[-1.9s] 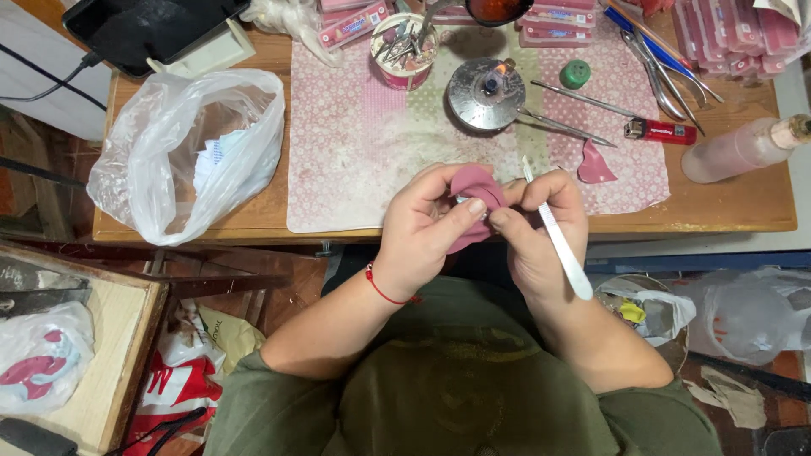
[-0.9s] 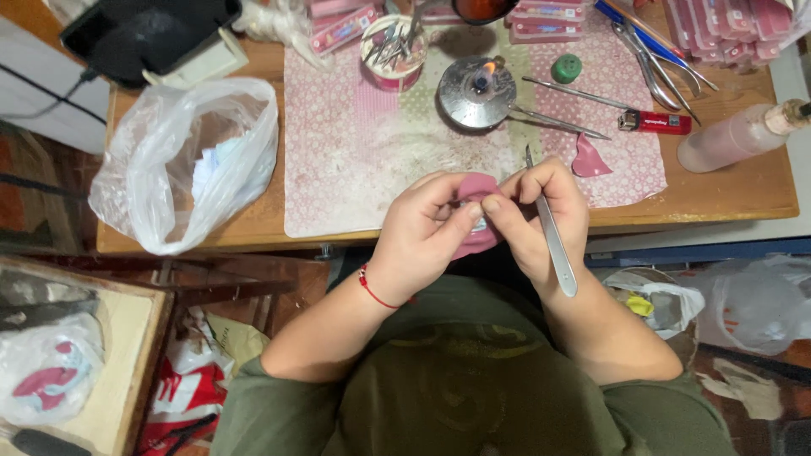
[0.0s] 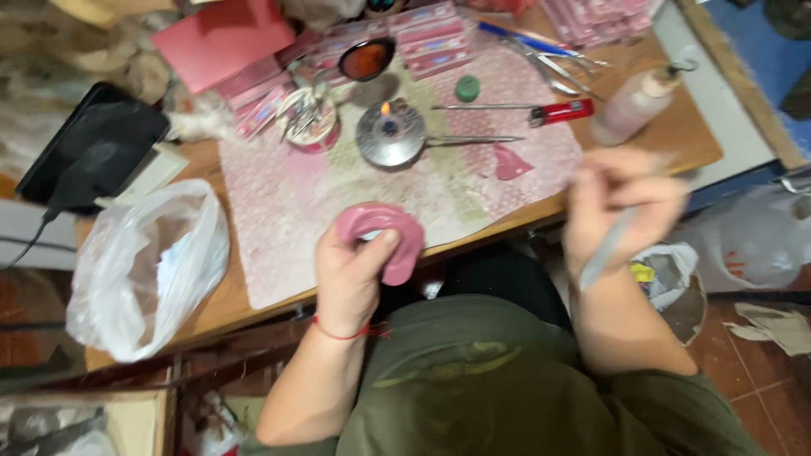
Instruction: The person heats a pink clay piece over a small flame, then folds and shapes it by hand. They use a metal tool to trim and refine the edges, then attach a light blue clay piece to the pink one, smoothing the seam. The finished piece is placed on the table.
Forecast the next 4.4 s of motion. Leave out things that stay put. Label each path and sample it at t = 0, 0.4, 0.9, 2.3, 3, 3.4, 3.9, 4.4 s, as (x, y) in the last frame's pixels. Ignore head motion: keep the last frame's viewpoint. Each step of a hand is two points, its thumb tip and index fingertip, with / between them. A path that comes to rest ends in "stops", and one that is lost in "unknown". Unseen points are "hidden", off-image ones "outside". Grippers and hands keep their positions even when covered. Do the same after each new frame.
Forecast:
light blue dental mold with pink wax: (383, 236) (380, 223) (362, 222) (380, 233) (379, 246) stops
flat-handled metal scalpel: (611, 241) (643, 167) (489, 254) (658, 224) (482, 263) (476, 262) (478, 263) (473, 273)
translucent torch bottle with nozzle: (635, 105) (628, 110) (439, 231) (629, 116) stops
left hand: (398, 232)/(392, 216) (393, 219)/(380, 201) (377, 216)/(355, 192) (395, 231)/(383, 210) (410, 244)/(387, 215) (414, 245)/(391, 216) (406, 245)/(385, 221) (398, 239)/(375, 215)
right hand: (585, 168)/(625, 194) (606, 123)/(662, 130) (431, 258)/(479, 241) (666, 202)/(626, 159) (423, 252)/(447, 254) (417, 249)/(440, 256) (425, 252)/(445, 254) (422, 254)/(441, 263)

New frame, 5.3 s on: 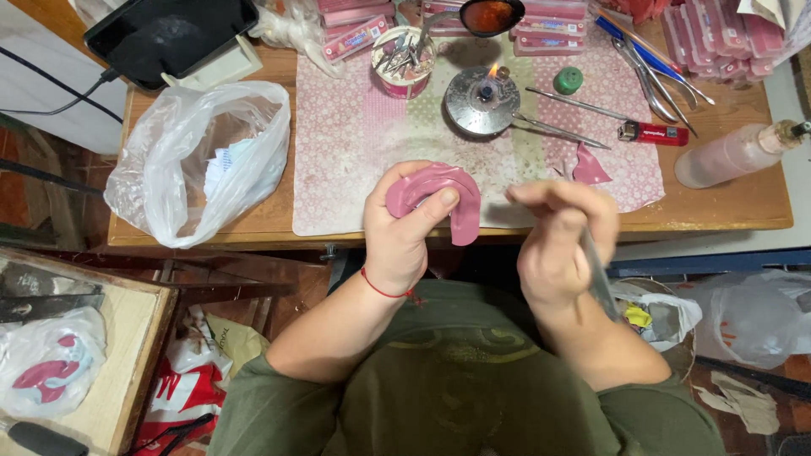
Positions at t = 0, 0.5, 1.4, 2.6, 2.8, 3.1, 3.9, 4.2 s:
light blue dental mold with pink wax: (436, 198) (476, 210) (495, 218) (497, 191) (492, 197) (497, 210) (487, 203) (484, 203)
flat-handled metal scalpel: (596, 269) (549, 239) (783, 261) (585, 258) (696, 229) (736, 201) (555, 265) (547, 263)
translucent torch bottle with nozzle: (735, 155) (735, 155) (735, 155) (559, 206) (698, 164) (737, 148) (743, 156) (743, 156)
left hand: (455, 193)/(434, 169) (475, 215)/(466, 189) (492, 208)/(490, 176) (489, 186)/(473, 137) (488, 199)/(500, 160) (501, 193)/(498, 183) (491, 194)/(487, 177) (488, 194)/(485, 179)
right hand: (565, 202)/(539, 198) (487, 220)/(529, 213) outside (523, 213)/(583, 234) (675, 172)/(731, 199) (713, 156)/(765, 180) (502, 220)/(526, 227) (500, 214)/(525, 234)

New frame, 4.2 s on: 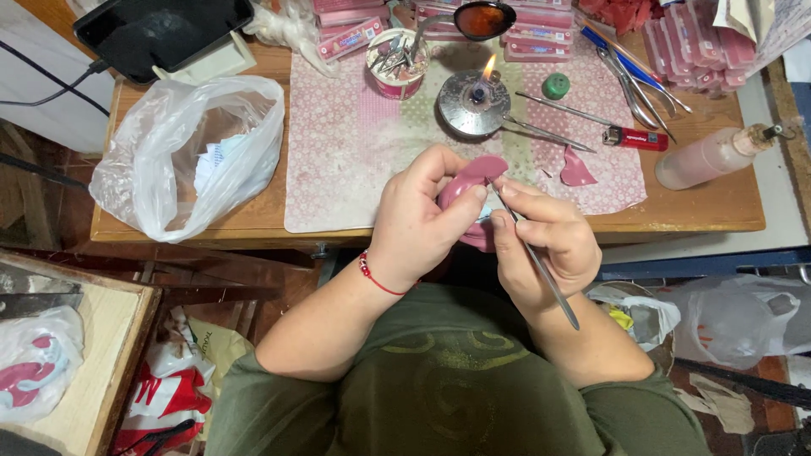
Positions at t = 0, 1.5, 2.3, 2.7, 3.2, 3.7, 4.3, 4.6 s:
light blue dental mold with pink wax: (474, 199) (475, 189) (486, 177) (479, 173) (480, 172) (470, 195) (465, 198) (454, 197)
flat-handled metal scalpel: (535, 257) (613, 254) (632, 246) (558, 247) (563, 248) (708, 199) (629, 220) (587, 223)
translucent torch bottle with nozzle: (712, 157) (712, 157) (604, 199) (525, 201) (531, 204) (712, 154) (704, 151) (704, 151)
left hand: (478, 190)/(476, 176) (480, 177)/(478, 159) (493, 192)/(466, 121) (482, 181)/(454, 120) (481, 189)/(455, 117) (491, 203)/(472, 191) (482, 203)/(469, 196) (467, 206)/(462, 189)
right hand: (490, 210)/(513, 230) (590, 212)/(616, 223) (579, 220)/(637, 223) (505, 224)/(562, 229) (514, 223)/(565, 232) (687, 159)/(736, 186) (608, 202)/(595, 195) (525, 208)/(535, 201)

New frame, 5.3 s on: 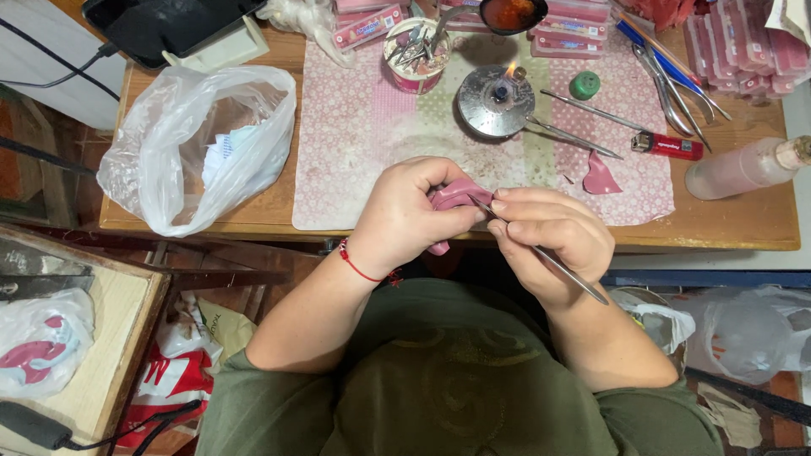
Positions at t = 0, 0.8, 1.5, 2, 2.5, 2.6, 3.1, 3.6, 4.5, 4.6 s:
light blue dental mold with pink wax: (460, 200) (457, 203) (459, 209) (465, 214) (462, 213) (462, 213) (466, 212) (468, 215) (492, 221) (496, 223)
flat-handled metal scalpel: (547, 255) (558, 259) (609, 272) (540, 271) (536, 271) (536, 271) (541, 264) (559, 234) (576, 260) (578, 254)
left hand: (479, 219)/(478, 200) (471, 207)/(470, 188) (470, 204)/(469, 186) (475, 211)/(472, 192) (476, 207)/(470, 191) (476, 206)/(470, 190) (479, 202)/(474, 187) (481, 205)/(475, 188) (490, 252)/(470, 192) (488, 253)/(471, 205)
right hand: (490, 219)/(506, 232) (492, 220)/(510, 236) (559, 230)/(592, 239) (491, 227)/(508, 248) (492, 229)/(504, 249) (490, 227)/(505, 248) (491, 221)/(505, 236) (497, 198)/(548, 214) (506, 226)/(560, 237) (508, 230)/(564, 240)

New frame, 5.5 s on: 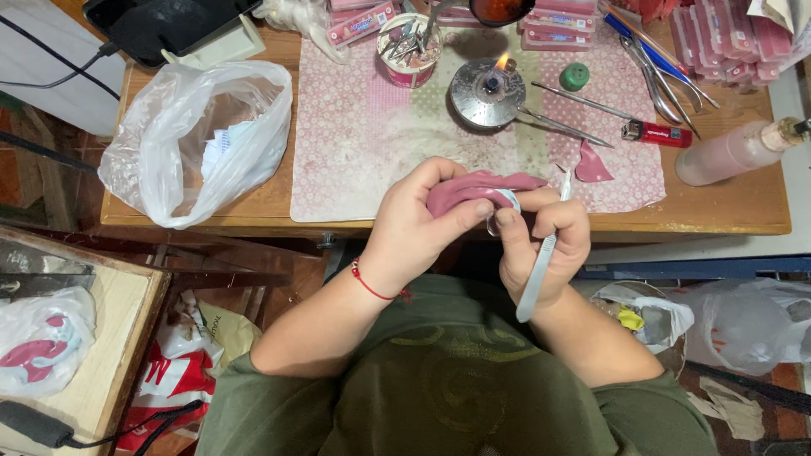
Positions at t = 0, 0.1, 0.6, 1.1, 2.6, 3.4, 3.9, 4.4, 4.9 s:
light blue dental mold with pink wax: (479, 196) (473, 193) (457, 178) (473, 196) (546, 259) (496, 229) (447, 213) (443, 195) (452, 174)
flat-handled metal scalpel: (545, 250) (537, 247) (547, 241) (570, 220) (754, 370) (600, 279) (555, 242) (543, 214) (559, 213)
left hand: (491, 207)/(474, 182) (492, 200)/(471, 169) (472, 189)/(465, 163) (488, 218)/(484, 173) (563, 284)/(564, 242) (477, 234)/(485, 216) (399, 216)/(443, 178) (436, 208)/(446, 170) (437, 164)/(447, 153)
right hand: (502, 207)/(536, 238) (497, 210)/(526, 238) (488, 204)/(541, 215) (493, 202)/(546, 197) (659, 304)/(692, 332) (522, 228)/(573, 255) (479, 197)/(534, 213) (467, 181)/(513, 196) (493, 166)/(532, 189)

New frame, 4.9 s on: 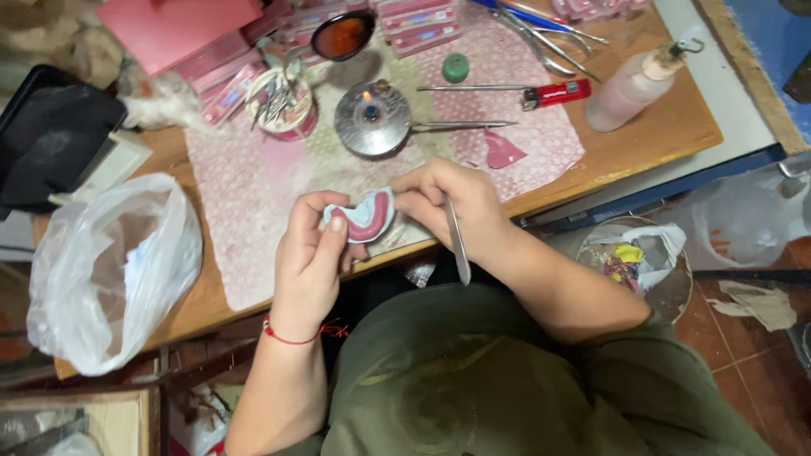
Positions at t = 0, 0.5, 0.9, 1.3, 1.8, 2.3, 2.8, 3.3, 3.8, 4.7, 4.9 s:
light blue dental mold with pink wax: (361, 217) (347, 209) (344, 211) stops
flat-handled metal scalpel: (455, 234) (630, 259) (716, 271) (630, 222) (482, 137) (482, 137) hidden hidden hidden hidden hidden
small pink wax scrap: (502, 151) (567, 161) hidden hidden hidden hidden hidden hidden hidden hidden hidden
thin metal wax spatula: hidden hidden hidden hidden (516, 30) (514, 25) (432, 106) (441, 118) (446, 112) (440, 116) (441, 117)
left hand: (338, 217)/(348, 199) (326, 215)/(324, 203) (318, 224)/(302, 202) (360, 247)/(327, 193) (351, 247)/(326, 194) (350, 247)/(319, 188) (345, 244)/(328, 216) (343, 245)/(331, 225) (345, 244)/(328, 227) stops
right hand: (393, 197)/(439, 206) (580, 205)/(586, 220) (732, 264)/(730, 256) (577, 183)/(569, 182) (557, 61)/(556, 39) (551, 24)/(534, 18) (433, 103)/(430, 89) (435, 103)/(429, 100) (444, 99)/(433, 100) stops

